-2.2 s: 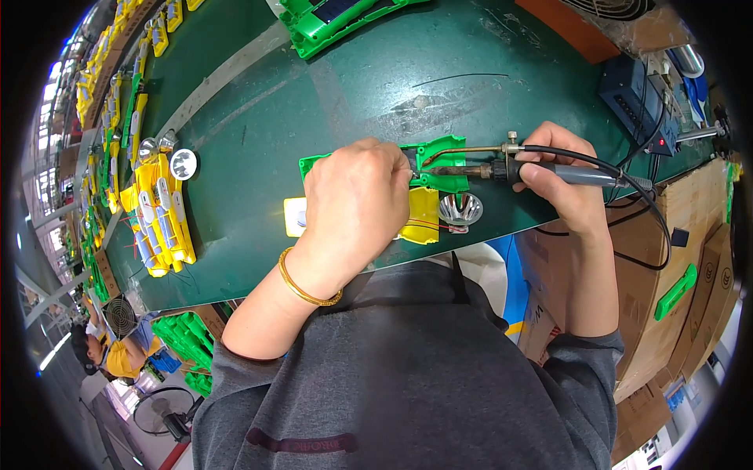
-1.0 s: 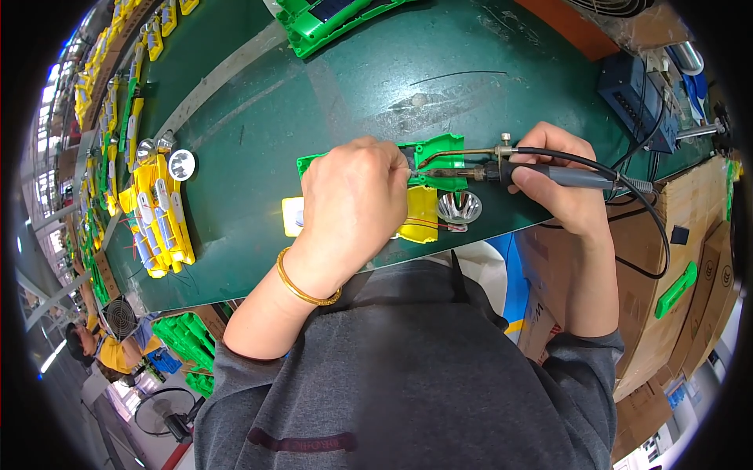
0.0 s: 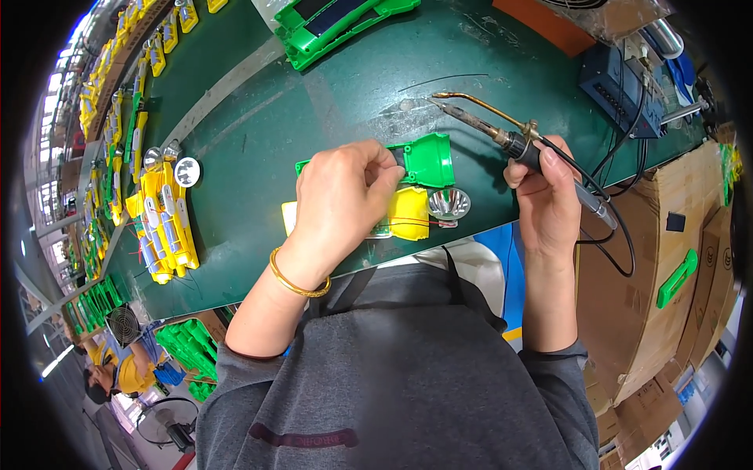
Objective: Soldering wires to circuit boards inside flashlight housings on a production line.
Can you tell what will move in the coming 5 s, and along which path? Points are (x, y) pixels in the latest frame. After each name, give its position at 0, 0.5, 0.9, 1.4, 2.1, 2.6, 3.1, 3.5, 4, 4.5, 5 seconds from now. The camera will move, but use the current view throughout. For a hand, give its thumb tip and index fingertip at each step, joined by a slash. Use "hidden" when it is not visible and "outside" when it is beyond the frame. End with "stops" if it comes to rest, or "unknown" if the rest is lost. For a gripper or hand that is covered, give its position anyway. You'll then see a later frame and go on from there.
soldering iron with solder feed tube: (525, 152) (529, 165) (509, 167) (503, 157) (503, 154) (517, 151) (509, 155) (540, 150) (488, 112) (485, 119) (513, 117)
green flashlight housing with solar panel: (384, 164) (384, 164) (384, 164) (384, 164) (384, 164) (384, 164) (384, 164) (384, 164) (384, 164) (402, 160) (406, 157)
left hand: (387, 173)/(384, 171) (384, 171)/(381, 172) (387, 169)/(384, 168) (390, 169)/(386, 167) (393, 163)/(390, 165) (390, 169)/(390, 168) (392, 165)/(391, 166) (394, 165)/(393, 164) (395, 162)/(396, 165) (396, 157)/(394, 148) (405, 163)/(401, 158)
right hand: (547, 153)/(531, 150) (539, 164)/(536, 156) (508, 167)/(511, 160) (501, 157)/(505, 150) (500, 153)/(506, 148) (518, 148)/(519, 144) (506, 153)/(511, 148) (543, 145)/(538, 143) (513, 113)/(493, 112) (510, 119)/(490, 115) (542, 122)/(520, 120)

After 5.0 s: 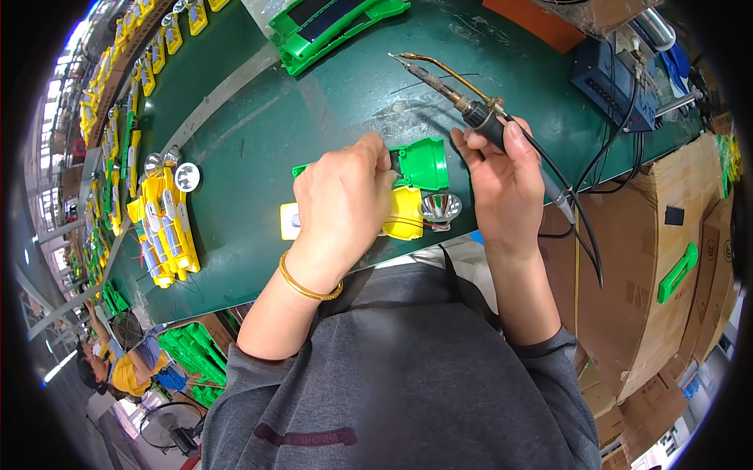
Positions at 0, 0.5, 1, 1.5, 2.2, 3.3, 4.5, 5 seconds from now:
soldering iron with solder feed tube: (487, 123) (492, 125) (506, 125) (527, 124) (543, 122) (537, 130) (582, 165) (522, 147)
green flashlight housing with solar panel: (379, 169) (381, 168) (368, 172) (308, 176) hidden (138, 104) stops
yellow flashlight housing with circuit board: (353, 217) (355, 218) (352, 216) (313, 201) hidden (148, 117) stops
yellow flashlight housing with circuit board: hidden hidden hidden hidden outside (228, 173) (364, 206) (353, 197)
yellow flashlight housing with circuit board: hidden hidden hidden hidden outside (215, 167) (232, 211) (236, 194)
left hand: (380, 173)/(376, 169) (381, 179)/(377, 169) (349, 170)/(341, 156) (308, 217)/(294, 177) (193, 22)/(159, 25) (242, 210)/(212, 169) (355, 223)/(355, 181) (238, 218)/(205, 180)
right hand: (518, 128)/(494, 126) (520, 126)/(497, 127) (533, 130)/(515, 125) (552, 136)/(540, 126) (563, 127)/(551, 115) (566, 146)/(544, 130) (609, 187)/(578, 173) (556, 158)/(532, 128)

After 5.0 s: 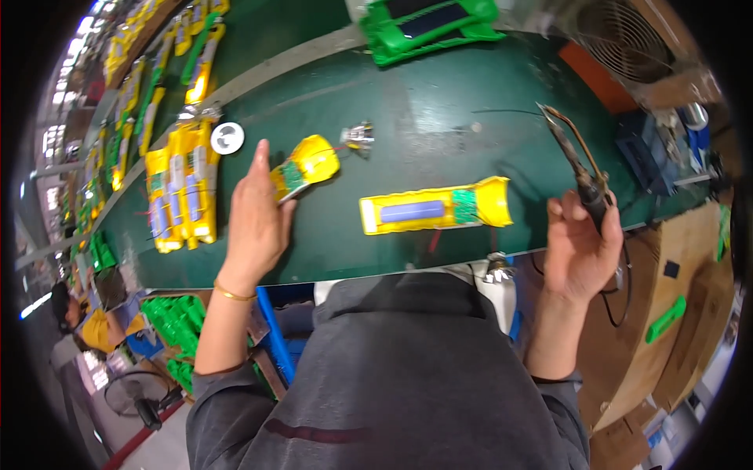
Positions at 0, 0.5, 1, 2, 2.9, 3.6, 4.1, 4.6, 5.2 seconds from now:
soldering iron with solder feed tube: (593, 200) (590, 195) (594, 192) (536, 186) (518, 192) (519, 278) (517, 277) (525, 275) (526, 273)
yellow flashlight housing with circuit board: (435, 208) (435, 208) (435, 208) (447, 213) (438, 221) (448, 225) stops
yellow flashlight housing with circuit board: (294, 174) (285, 175) (281, 180) (264, 164) stops
left hand: (285, 200)/(267, 149) (268, 207)/(261, 181) (259, 211)/(258, 184) (449, 232)/(459, 221) (428, 230)/(437, 222) (427, 227)/(426, 224) (431, 226)/(429, 225) stops
right hand: (617, 215)/(604, 186) (613, 207)/(595, 189) (614, 205)/(595, 185) (563, 196)/(543, 181) (537, 203)/(526, 187) (520, 287)/(532, 273) (517, 286)/(528, 273) (518, 281)/(538, 269) (526, 280)/(538, 268)

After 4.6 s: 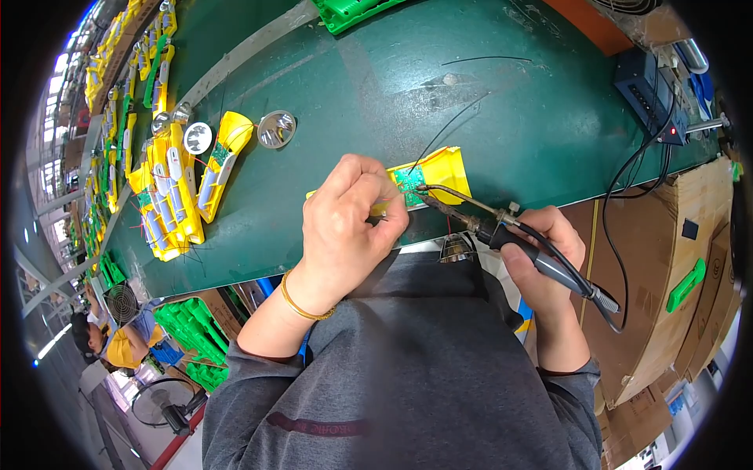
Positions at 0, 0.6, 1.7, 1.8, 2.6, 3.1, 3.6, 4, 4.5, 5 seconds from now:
soldering iron with solder feed tube: (504, 239) (505, 236) (462, 150) (462, 149) (548, 199) (531, 217) (535, 215) (584, 180) (613, 152) (630, 178)
green flashlight housing with solar panel: (356, 6) (356, 6) (356, 6) (356, 6) (356, 6) (356, 6) (356, 6) (356, 6) outside (408, 98)
left hand: (390, 196)/(387, 197) (393, 198)/(389, 197) (364, 233)/(358, 225) (379, 254)/(371, 245) (402, 205)/(401, 198) (405, 205)/(403, 203) (405, 207)/(403, 203) (405, 206)/(405, 200) (389, 2)/outside (356, 121)/(373, 100)
right hand: (495, 246)/(517, 230) (506, 244)/(519, 229) (492, 150)/(473, 141) (490, 152)/(470, 144) (570, 202)/(561, 187) (523, 225)/(535, 210) (528, 223)/(540, 208) (603, 180)/(589, 167) (636, 162)/(619, 145) (649, 189)/(635, 172)

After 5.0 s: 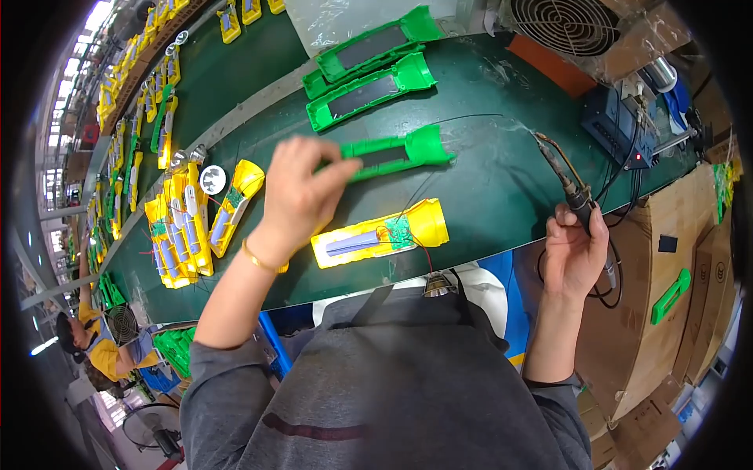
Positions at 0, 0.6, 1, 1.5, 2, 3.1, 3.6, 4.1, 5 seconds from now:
soldering iron with solder feed tube: (580, 206) (570, 193) (508, 149) (467, 178) (450, 205) (424, 218) (421, 219) (459, 197) (466, 194)
green flashlight housing with solar panel: (382, 156) (423, 191) (417, 190) (387, 209) (381, 217) (381, 217) (381, 217) (381, 217) (389, 216)
left hand: (340, 176)/(353, 160) (459, 201)/(460, 181) (406, 195)/(409, 182) (347, 225)/(348, 211) (329, 233)/(331, 237) (335, 228)/(328, 231) (332, 226)/(327, 235) (333, 224)/(329, 232) (367, 246)/(367, 239)
right hand: (599, 212)/(585, 199) (589, 200)/(576, 188) (526, 152)/(516, 146) (485, 179)/(475, 175) (460, 207)/(461, 195) (419, 223)/(427, 213) (417, 224)/(426, 214) (470, 194)/(468, 190) (485, 191)/(473, 185)

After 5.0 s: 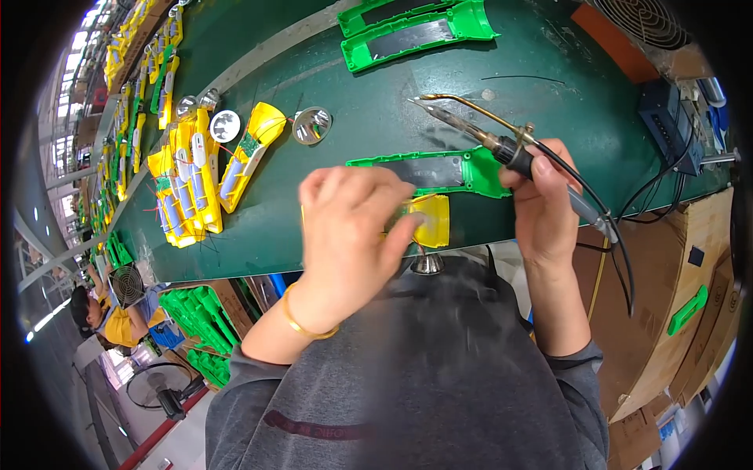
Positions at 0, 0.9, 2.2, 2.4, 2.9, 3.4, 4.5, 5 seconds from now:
soldering iron with solder feed tube: (518, 159) (585, 182) (550, 181) (559, 179) (595, 147) (601, 186) (613, 173) (611, 171)
yellow flashlight housing with circuit board: (379, 223) (379, 223) (379, 223) (379, 223) (379, 223) (379, 223) (243, 12) (221, 22)
green flashlight housing with solar panel: (426, 174) (425, 173) (425, 173) (425, 173) (425, 173) (425, 173) outside (206, 14)
left hand: (401, 206)/(402, 198) (432, 183)/(434, 182) (433, 176)/(425, 179) (434, 176)/(426, 178) (431, 180)/(430, 178) (405, 159)/(408, 129) (239, 38)/(210, 11) (243, 64)/(208, 36)
right hand: (541, 159)/(525, 150) (611, 188)/(597, 170) (550, 183)/(554, 173) (562, 179)/(563, 170) (614, 150)/(596, 142) (622, 195)/(606, 178) (628, 176)/(620, 171) (626, 180)/(616, 169)

